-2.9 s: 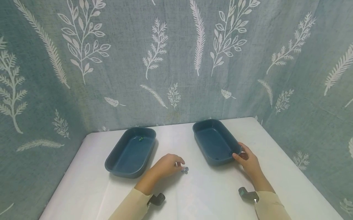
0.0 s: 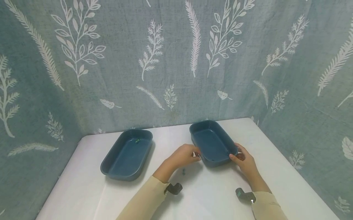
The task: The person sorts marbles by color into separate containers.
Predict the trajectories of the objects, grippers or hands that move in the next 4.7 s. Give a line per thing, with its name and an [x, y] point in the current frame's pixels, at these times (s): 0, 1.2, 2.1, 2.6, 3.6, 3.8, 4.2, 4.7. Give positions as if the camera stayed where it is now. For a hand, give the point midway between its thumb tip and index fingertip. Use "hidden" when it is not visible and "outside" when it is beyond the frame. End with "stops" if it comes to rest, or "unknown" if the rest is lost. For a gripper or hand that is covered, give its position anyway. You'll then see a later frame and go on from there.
blue glass marble: [199, 156] [209, 151] hidden hidden hidden hidden hidden hidden
left hand: [196, 157] [202, 157] [187, 158] [182, 161] [179, 167] [179, 168] [180, 168] [182, 165]

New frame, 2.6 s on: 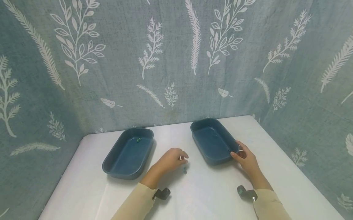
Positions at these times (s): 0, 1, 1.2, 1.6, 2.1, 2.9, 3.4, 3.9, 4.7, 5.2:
blue glass marble: [185, 169] [185, 169] [186, 168] [185, 167] [187, 164] [193, 158] [200, 153] [206, 154] [217, 156] hidden
left hand: [183, 159] [180, 165] [181, 166] [181, 166] [183, 164] [190, 157] [196, 154] [203, 154] [204, 156] [199, 156]

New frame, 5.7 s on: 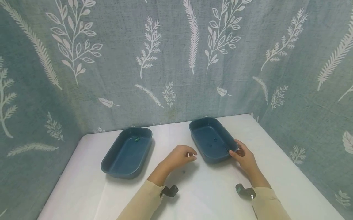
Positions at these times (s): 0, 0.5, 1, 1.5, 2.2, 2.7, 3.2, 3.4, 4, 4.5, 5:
blue glass marble: [184, 171] [184, 171] [184, 171] [184, 171] [185, 171] [185, 171] [187, 167] [189, 165] [196, 158] [201, 152] [204, 152]
left hand: [192, 156] [186, 160] [183, 163] [182, 167] [180, 171] [181, 171] [183, 167] [185, 165] [192, 158] [197, 153] [201, 152]

